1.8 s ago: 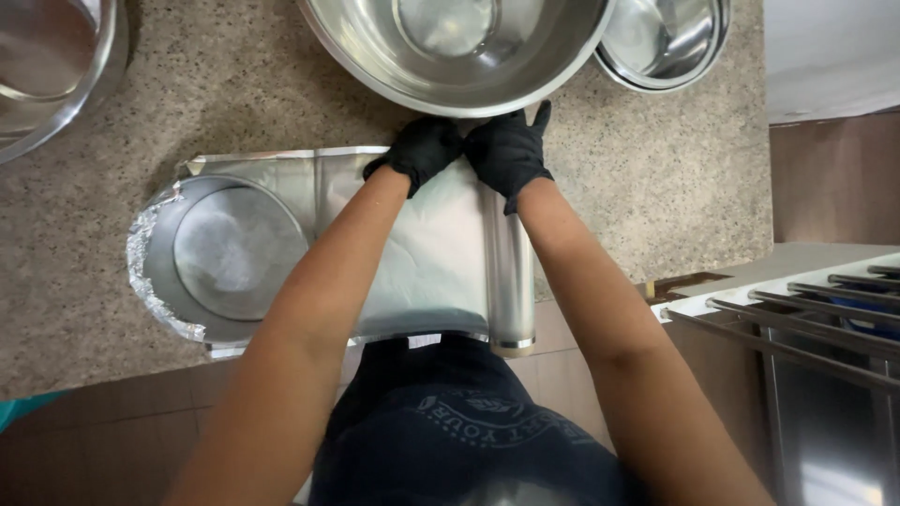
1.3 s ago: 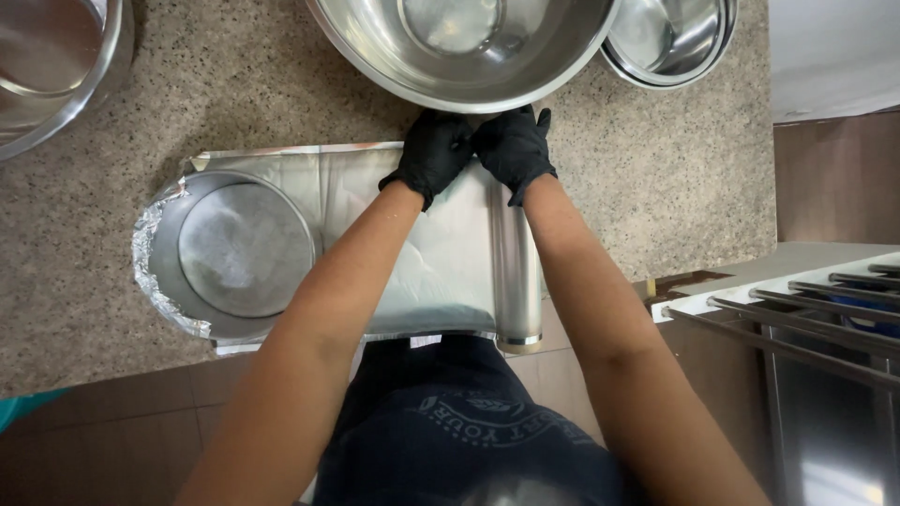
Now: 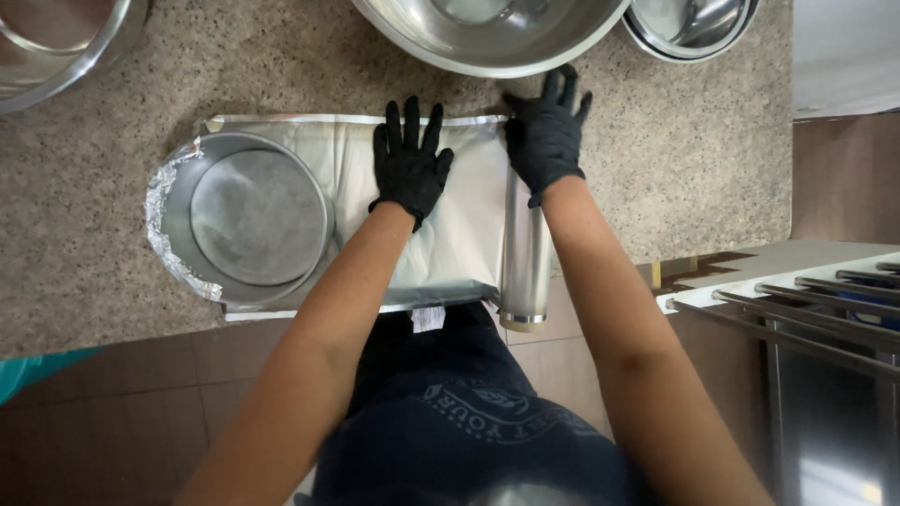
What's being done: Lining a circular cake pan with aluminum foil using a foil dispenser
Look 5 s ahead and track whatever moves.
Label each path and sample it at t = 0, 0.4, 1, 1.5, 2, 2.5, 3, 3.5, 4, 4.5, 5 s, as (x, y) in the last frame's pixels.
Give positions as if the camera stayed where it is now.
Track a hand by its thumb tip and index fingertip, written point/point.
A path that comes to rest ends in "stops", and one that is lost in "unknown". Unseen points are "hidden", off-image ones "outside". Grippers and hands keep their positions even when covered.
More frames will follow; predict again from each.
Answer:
aluminum foil roll: (527, 214) (528, 217) (527, 219) (534, 217) (534, 219) (535, 220) (538, 225) (561, 223) (600, 202) (607, 188) (605, 196)
left hand: (449, 153)/(439, 108) (450, 155)/(439, 108) (450, 153)/(436, 107) (450, 151)/(452, 106) (451, 152)/(450, 107) (450, 152)/(451, 107) (450, 152)/(451, 107) (447, 173)/(431, 121) (424, 202)/(408, 156) (446, 313)/(455, 270) (446, 313)/(448, 274)
right hand: (508, 125)/(505, 92) (511, 117)/(520, 97) (503, 130)/(532, 73) (516, 143)/(588, 106) (518, 124)/(599, 103) (523, 130)/(587, 108) (535, 134)/(602, 118) (554, 138)/(624, 116) (617, 106)/(687, 107) (646, 108)/(693, 109) (584, 153)/(636, 101)

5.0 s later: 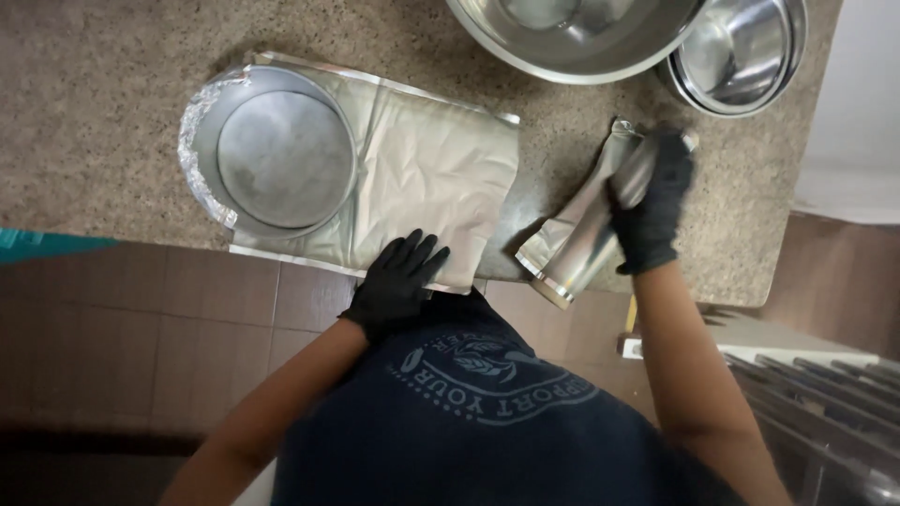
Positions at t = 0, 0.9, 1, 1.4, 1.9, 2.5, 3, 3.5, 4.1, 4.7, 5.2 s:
aluminum foil sheet: (368, 171) (405, 253) (403, 258) (362, 216) (357, 206) (361, 212) (357, 218) (333, 201) (336, 191) (335, 183) (336, 172)
left hand: (436, 290)/(449, 253) (373, 350)/(380, 309) (355, 349)/(358, 305) (305, 286)/(307, 285) (278, 261)/(282, 280) (352, 244)/(301, 186) (349, 174)/(344, 174) (327, 146)/(317, 153) (331, 165)/(325, 143) (312, 188)/(299, 173) (320, 150)/(308, 148)
right hand: (604, 172)/(664, 135) (536, 235)/(492, 220) (508, 227)/(465, 206) (404, 146)/(398, 126) (450, 173)/(452, 170) (456, 170)/(453, 175) (410, 192)/(414, 158) (381, 167)/(387, 123) (411, 154)/(367, 131) (421, 146)/(379, 117) (386, 113)/(376, 87)

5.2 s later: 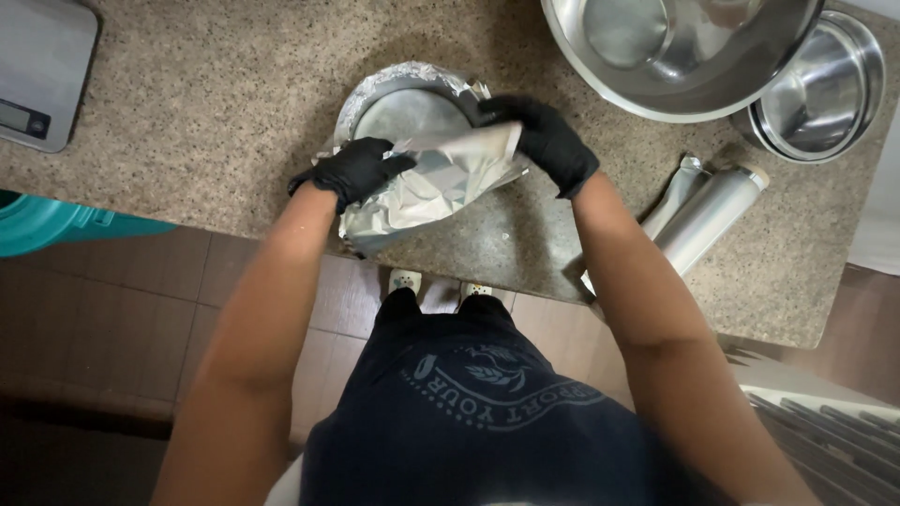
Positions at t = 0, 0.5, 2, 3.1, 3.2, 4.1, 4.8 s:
round metal cake pan: (413, 135) (413, 135) (413, 135) (413, 135) (413, 135) (362, 164) (356, 171)
aluminum foil sheet: (427, 183) (430, 177) (405, 183) (412, 182) (410, 184) (413, 195) (406, 204)
left hand: (415, 161)/(395, 157) (421, 153)/(408, 143) (392, 153)/(406, 147) (397, 185)/(387, 174) (399, 174)/(388, 180) (417, 200)/(400, 208) (429, 229)/(405, 196)
right hand: (490, 132)/(480, 107) (490, 99)/(502, 98) (418, 155)/(414, 135) (405, 143)/(430, 158) (410, 145)/(420, 144) (410, 190)/(406, 172) (392, 206)/(399, 189)

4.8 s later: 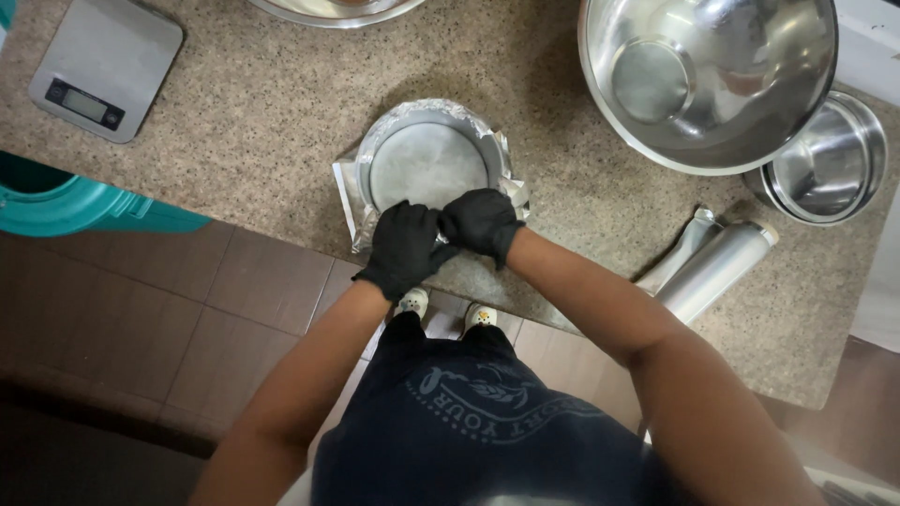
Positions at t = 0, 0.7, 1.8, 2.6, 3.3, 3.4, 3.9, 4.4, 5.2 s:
round metal cake pan: (430, 170) (426, 170) (430, 174) (434, 180) stops
aluminum foil sheet: (436, 222) (439, 226) (446, 229) (452, 232) (460, 237) stops
left hand: (454, 247)/(435, 214) (450, 242)/(435, 235) (448, 232)/(438, 236) (475, 253)/(451, 243) stops
right hand: (423, 222)/(431, 207) (439, 224)/(460, 223) (444, 227)/(443, 200) (476, 231)/(466, 199) (449, 200)/(453, 189) (447, 195)/(447, 185) (508, 240)/(519, 216) (503, 227)/(510, 208) (497, 232)/(497, 218)

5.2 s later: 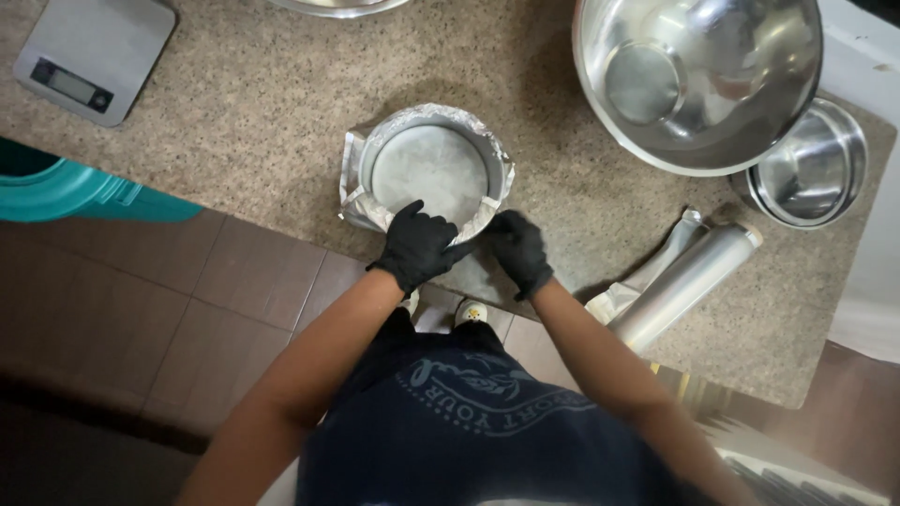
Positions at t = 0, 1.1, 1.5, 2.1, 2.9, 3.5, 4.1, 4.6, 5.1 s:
aluminum foil sheet: (458, 229) (438, 220) (440, 214) (430, 207) (436, 200) (430, 193) (428, 193) (425, 210) (423, 207)
left hand: (469, 250)/(449, 240) (418, 213)/(394, 215) (426, 219)/(408, 227) (424, 196)/(413, 202) (432, 193)/(415, 192) (408, 217)/(404, 201) (391, 178)/(395, 166) (410, 238)/(413, 216) (426, 257)/(416, 244)
right hand: (490, 226)/(489, 213) (418, 264)/(420, 241) (412, 256)/(425, 239) (400, 246)/(418, 232) (403, 235)/(415, 220) (399, 226)/(409, 210) (398, 223)/(410, 214) (450, 204)/(447, 194) (438, 214)/(454, 225)

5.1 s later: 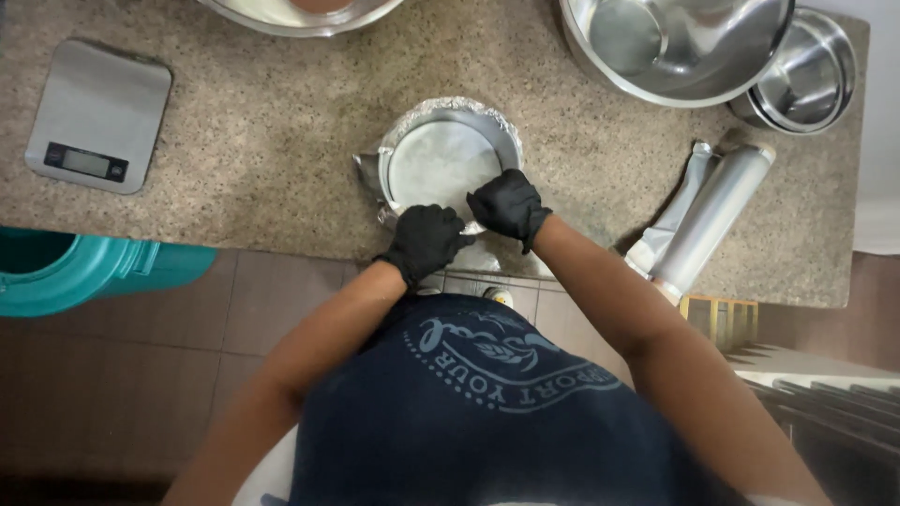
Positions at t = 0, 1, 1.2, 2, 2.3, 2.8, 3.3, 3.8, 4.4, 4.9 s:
round metal cake pan: (450, 166) (454, 162) (452, 160) (438, 154) (449, 174) (454, 163) (449, 145) (470, 142) stops
aluminum foil sheet: (453, 200) (453, 193) (452, 193) (440, 193) (450, 206) (454, 195) (450, 195) (467, 204) (467, 204) (473, 215)
left hand: (470, 245)/(455, 236) (448, 238)/(442, 212) (442, 224)/(434, 206) (395, 174)/(350, 147) (375, 185)/(360, 145) (403, 172)/(406, 159) (415, 165)/(376, 119) (432, 238)/(434, 233) (422, 221)/(414, 205) (462, 214)/(463, 202)
right hand: (469, 202)/(486, 209) (442, 223)/(450, 212) (442, 224)/(450, 215) (453, 227)/(445, 208) (423, 223)/(415, 188) (411, 226)/(412, 200) (700, 203)/(718, 182) (540, 263)/(546, 246) (511, 233)/(509, 230) (481, 236)/(499, 220)

